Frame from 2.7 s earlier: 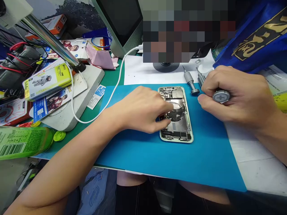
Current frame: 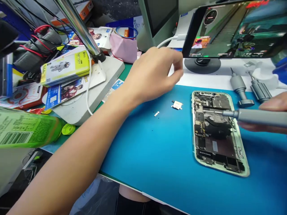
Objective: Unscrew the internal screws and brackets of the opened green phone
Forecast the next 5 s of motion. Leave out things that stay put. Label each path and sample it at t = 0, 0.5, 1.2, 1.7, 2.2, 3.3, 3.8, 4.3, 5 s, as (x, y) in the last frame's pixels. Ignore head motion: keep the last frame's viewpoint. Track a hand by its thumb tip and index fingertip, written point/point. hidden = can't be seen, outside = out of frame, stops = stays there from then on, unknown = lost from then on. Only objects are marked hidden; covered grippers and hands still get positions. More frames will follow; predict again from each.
silver precision screwdriver: hidden hidden (267, 108) outside outside outside outside outside outside
square metal SIM reader piece: (177, 105) (177, 105) (177, 105) (177, 105) (176, 108) (205, 141) (204, 143) (201, 143) (200, 143)
left hand: (176, 73)/(176, 79) (190, 50)/(174, 73) (188, 75)/(172, 86) (182, 105)/(176, 103) (177, 109)/(174, 105) (209, 140)/(210, 149) (211, 140)/(207, 150) (207, 139)/(194, 141) (209, 143)/(195, 145)

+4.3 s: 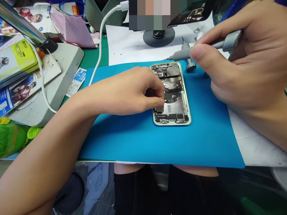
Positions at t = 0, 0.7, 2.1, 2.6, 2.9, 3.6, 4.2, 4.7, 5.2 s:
silver precision screwdriver: (204, 49) (205, 48) (207, 46) (205, 47) (206, 47) (205, 47) (205, 45) (213, 40) (213, 41)
left hand: (161, 101)/(153, 107) (162, 104)/(154, 109) (159, 104)/(166, 109) (153, 105)/(166, 112) (152, 105)/(167, 112) (154, 106)/(166, 116) (153, 105)/(166, 116) (161, 109)/(168, 115) (163, 107)/(169, 112)
right hand: (202, 43)/(195, 44) (197, 43)/(196, 45) (195, 45)/(197, 46) (195, 46)/(199, 48) (195, 46)/(197, 47) (194, 45)/(196, 46) (193, 48)/(198, 46) (198, 43)/(200, 44) (201, 41)/(202, 45)

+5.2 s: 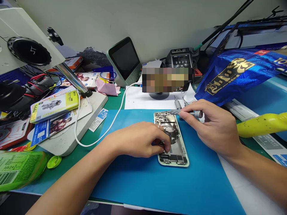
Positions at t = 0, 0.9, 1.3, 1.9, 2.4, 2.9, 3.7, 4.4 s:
silver precision screwdriver: (187, 113) (187, 113) (186, 113) (187, 112) (185, 119) (189, 119) (191, 116) (201, 111)
left hand: (163, 149)/(168, 154) (161, 148)/(168, 152) (158, 145)/(168, 150) (162, 146)/(166, 150) (166, 118)/(169, 107) (170, 121)/(172, 117) (178, 126)/(174, 125) (178, 126)/(171, 128)
right hand: (181, 111)/(182, 113) (181, 111)/(183, 113) (181, 111)/(182, 113) (181, 112)/(182, 113) (182, 120)/(183, 120) (185, 121)/(192, 111) (179, 128)/(205, 96) (185, 123)/(225, 91)

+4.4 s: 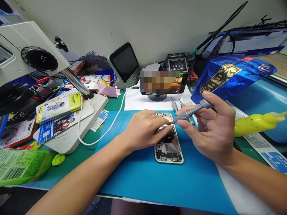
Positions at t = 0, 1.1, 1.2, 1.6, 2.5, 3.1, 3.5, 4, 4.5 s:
silver precision screwdriver: (191, 112) (188, 113) (189, 113) (192, 118) (116, 120) (113, 122) (194, 115) (193, 121) (201, 115)
dark gray precision screwdriver: (183, 106) (183, 106) (183, 106) (183, 106) (183, 106) (183, 106) (183, 106) (183, 106) (182, 113)
left hand: (172, 126)/(167, 128) (170, 124)/(161, 131) (170, 124)/(162, 130) (125, 138)/(129, 140) (123, 153)/(124, 152) (123, 152)/(124, 152) (124, 154)/(125, 153) stops
right hand: (178, 123)/(207, 95) (175, 124)/(199, 92) (175, 124)/(200, 92) (177, 125)/(205, 96) (129, 124)/(121, 105) (127, 124)/(117, 107) (187, 116)/(196, 84) (200, 120)/(190, 118) (191, 126)/(181, 117)

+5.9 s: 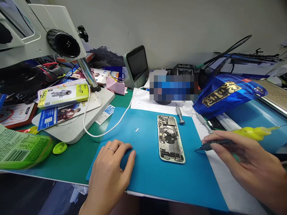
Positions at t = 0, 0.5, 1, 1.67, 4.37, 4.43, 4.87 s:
dark gray precision screwdriver: (215, 145) (199, 129) (148, 118) (194, 115) hidden (214, 124) (218, 123)
small narrow metal bracket: (137, 130) (137, 130) (137, 130) hidden (174, 130) stops
left hand: (131, 150)/(132, 149) (130, 141)/(131, 142) (129, 140)/(131, 141) (148, 126)/(148, 126) (177, 125)/(175, 132) stops
right hand: (210, 143)/(206, 135) (183, 132)/(195, 117) (142, 121)/(149, 115) (179, 115)/(195, 104) unknown

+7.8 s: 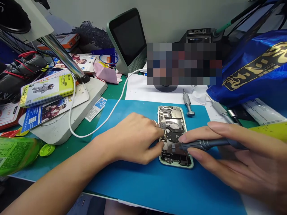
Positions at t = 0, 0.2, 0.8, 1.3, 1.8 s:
dark gray precision screwdriver: hidden hidden (193, 146) (184, 154) (181, 152)

